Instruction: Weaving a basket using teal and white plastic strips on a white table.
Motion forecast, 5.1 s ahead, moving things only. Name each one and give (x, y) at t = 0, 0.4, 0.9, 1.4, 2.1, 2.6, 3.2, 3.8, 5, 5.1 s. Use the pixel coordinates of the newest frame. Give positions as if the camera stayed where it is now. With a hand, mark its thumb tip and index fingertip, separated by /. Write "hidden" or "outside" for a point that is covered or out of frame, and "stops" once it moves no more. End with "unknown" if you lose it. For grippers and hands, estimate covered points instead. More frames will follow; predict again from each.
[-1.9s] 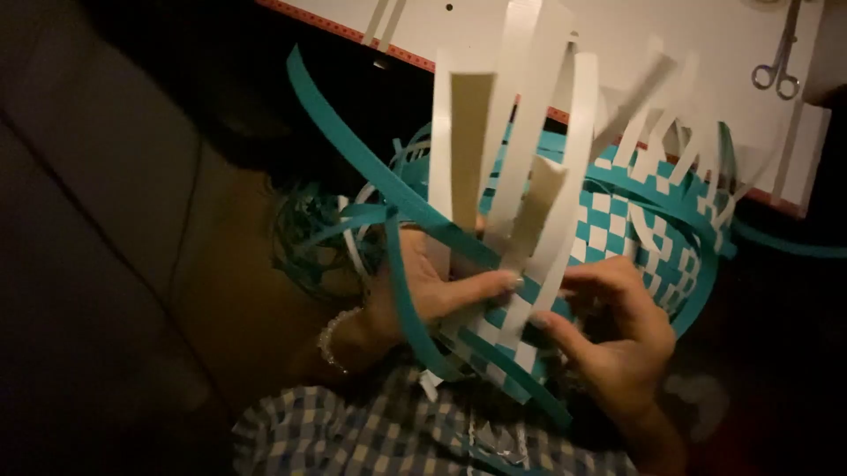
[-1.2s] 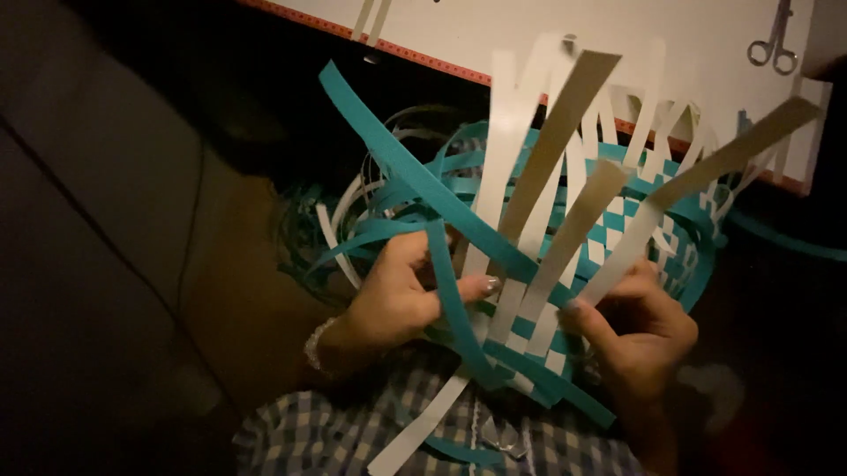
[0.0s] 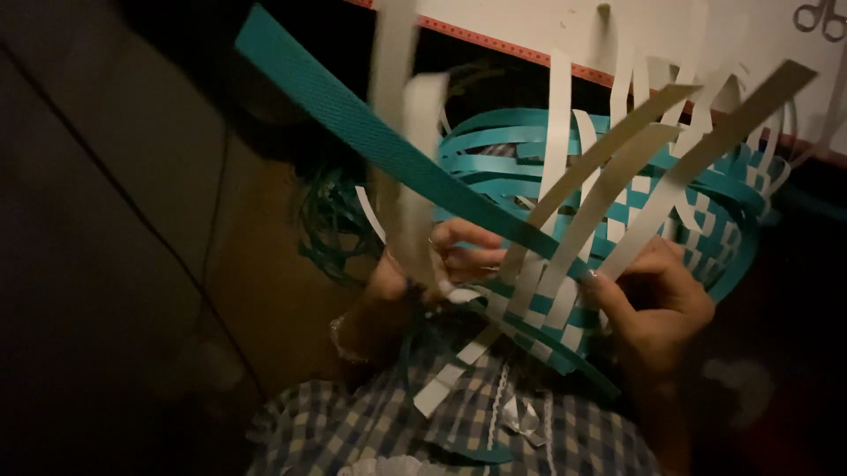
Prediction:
teal and white woven basket: (596, 231) (593, 228) (588, 233) (582, 235) (591, 232) (584, 228) (591, 229) (596, 221) (595, 214) (593, 214)
left hand: (438, 245)/(496, 248) (469, 264)/(469, 250) (460, 299)/(449, 286) (412, 298)/(413, 267) (503, 255)/(459, 235) (478, 250)/(481, 213) (451, 230)/(446, 226) (425, 231)/(425, 241) (483, 247)/(484, 245) (478, 248)/(479, 228)
right hand: (588, 271)/(607, 279) (584, 281)/(603, 287) (575, 288)/(593, 298) (576, 284)/(596, 302) (564, 300)/(585, 249) (548, 278)/(586, 237) (562, 257)/(624, 171) (596, 259)/(629, 183) (588, 305)/(672, 234) (609, 307)/(702, 267)

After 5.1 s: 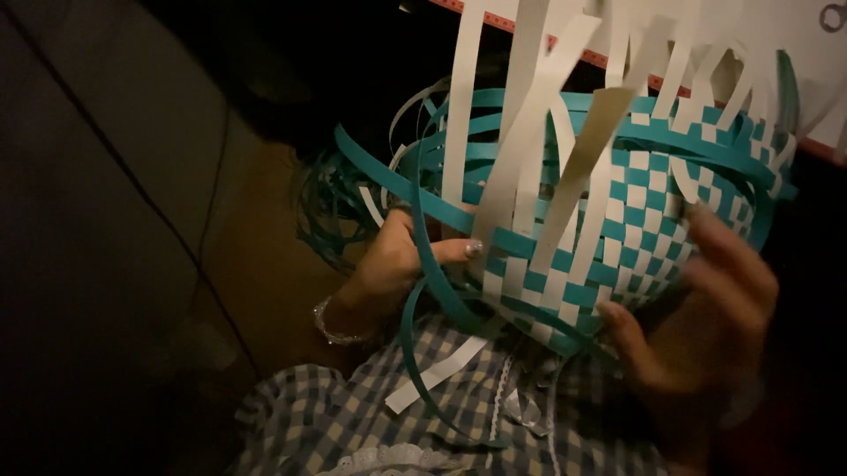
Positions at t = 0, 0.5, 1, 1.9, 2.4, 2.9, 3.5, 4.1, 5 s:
teal and white woven basket: (589, 209) (591, 215) (587, 215) (573, 216) (574, 205) (586, 215) (593, 207) (576, 219) (578, 232)
left hand: (475, 244)/(478, 226) (486, 276)/(479, 285) (481, 270)/(503, 274) (477, 233)/(478, 225) (468, 205)/(468, 189) (461, 188)/(497, 201) (452, 206)/(453, 174) (425, 225)/(422, 219) (446, 252)/(431, 249)
right hand: (604, 299)/(691, 254) (514, 248)/(532, 248) (530, 251)/(536, 249) (520, 227)/(521, 224) (540, 268)/(508, 265) (517, 283)/(512, 269) (492, 198)/(496, 178) (478, 214)/(469, 191) (435, 247)/(440, 223)

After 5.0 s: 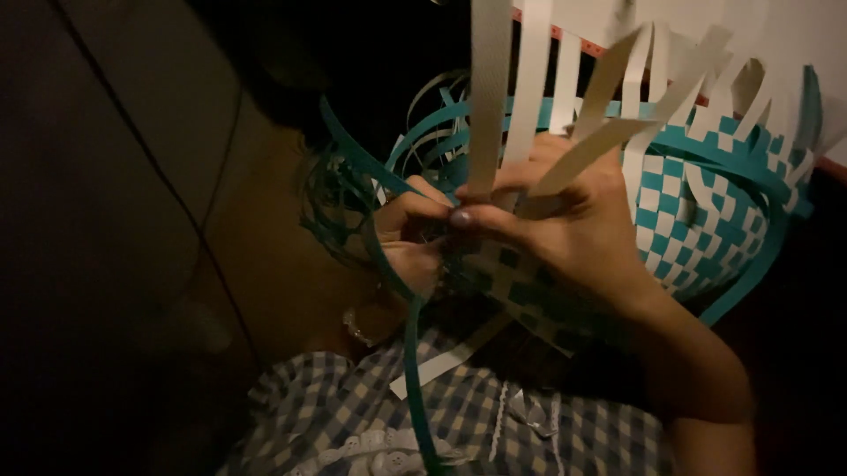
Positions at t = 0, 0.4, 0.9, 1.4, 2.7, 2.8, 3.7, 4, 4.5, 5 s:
teal and white woven basket: (609, 209) (624, 214) (631, 210) (637, 202) (618, 196) (617, 197) (594, 198) (579, 201) (591, 208) (618, 210)
left hand: (471, 227)/(455, 222) (464, 230)/(451, 229) (474, 249)/(465, 217) (459, 232)/(457, 226) (459, 250)/(433, 234) (458, 252)/(432, 241) (477, 242)/(462, 220) (463, 285)/(468, 227) (458, 274)/(454, 238) (458, 286)/(428, 268)
right hand: (462, 219)/(467, 195) (512, 183)/(521, 181) (511, 180)/(534, 169) (612, 170)/(595, 144) (615, 215)/(608, 221) (629, 204)/(617, 222) (504, 331)/(494, 289) (512, 300)/(505, 299) (492, 290)/(443, 271) (513, 297)/(473, 279)

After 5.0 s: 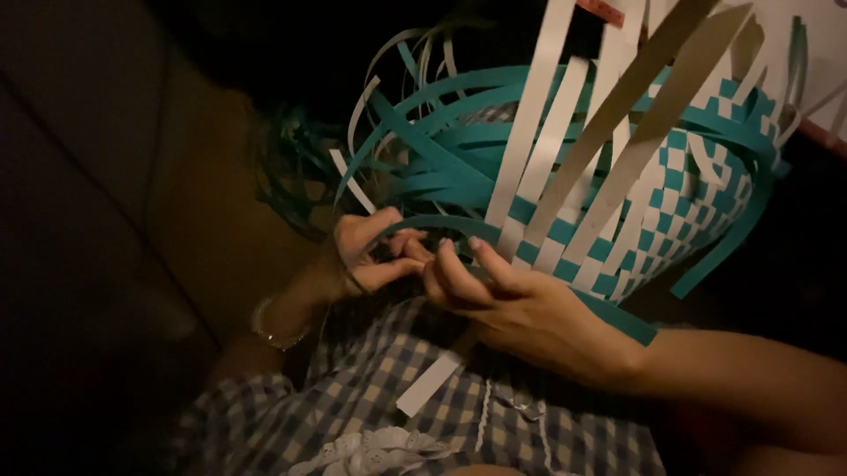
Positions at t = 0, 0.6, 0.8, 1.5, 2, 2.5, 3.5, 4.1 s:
teal and white woven basket: (589, 182) (599, 182) (605, 175) (600, 189) (607, 190) (626, 196) (594, 219) (615, 207)
left hand: (426, 268)/(393, 251) (474, 195)/(494, 161) (478, 177)/(470, 206) (475, 240)/(469, 243) (471, 237)/(467, 255) (468, 244)/(484, 235) (484, 282)/(472, 290) (547, 258)/(558, 261)
right hand: (484, 277)/(441, 261) (464, 329)/(442, 309) (549, 381)/(516, 341) (488, 204)/(506, 129) (564, 159)/(594, 137) (565, 176)/(604, 92) (566, 249)/(586, 244) (602, 221)/(616, 206)

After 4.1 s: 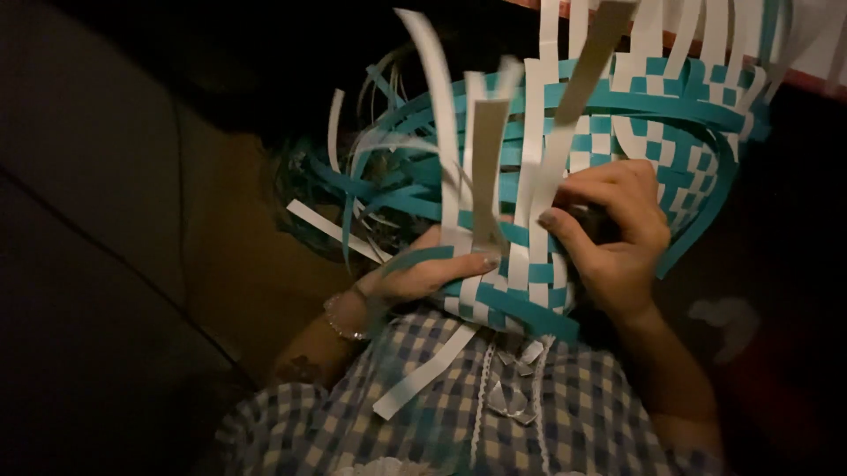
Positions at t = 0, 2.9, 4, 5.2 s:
teal and white woven basket: (556, 188) (537, 188) (524, 179) (533, 185)
left hand: (497, 253)/(511, 252) (444, 265)/(443, 286) (423, 266)/(440, 279) (421, 263)/(445, 260)
right hand: (544, 205)/(556, 187) (502, 255)/(462, 179) (536, 135)/(514, 97) (518, 164)/(506, 146)

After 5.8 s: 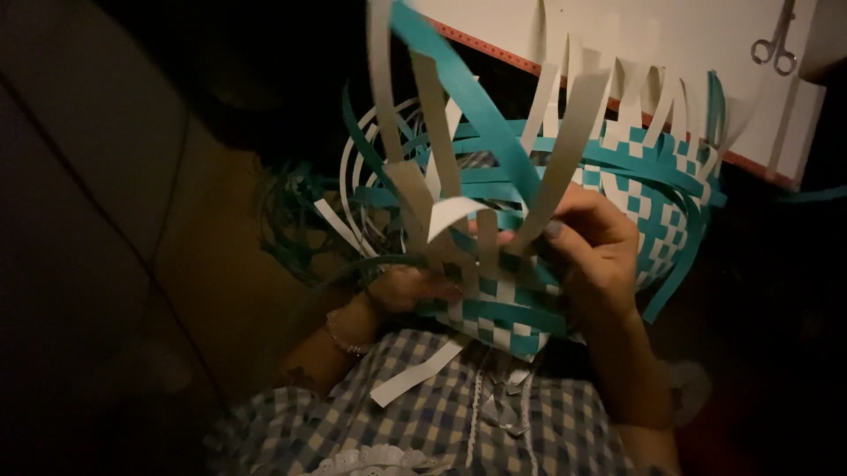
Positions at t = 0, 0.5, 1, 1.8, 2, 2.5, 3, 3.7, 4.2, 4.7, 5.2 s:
left hand: (414, 305)/(456, 292) (447, 282)/(457, 288) (454, 281)/(459, 278) (428, 221)/(444, 211) (456, 224)/(459, 221) (448, 228)/(431, 209) (457, 218)/(447, 198) (440, 220)/(435, 213) (444, 235)/(436, 215) (433, 219)/(423, 204) (434, 216)/(425, 206)
right hand: (550, 229)/(540, 214) (525, 220)/(512, 195) (502, 213)/(498, 194) (507, 203)/(509, 191) (502, 211)/(510, 196) (485, 232)/(488, 214) (500, 201)/(490, 178) (532, 193)/(637, 148) (461, 214)/(464, 201) (471, 212)/(464, 205) (466, 213)/(457, 206)

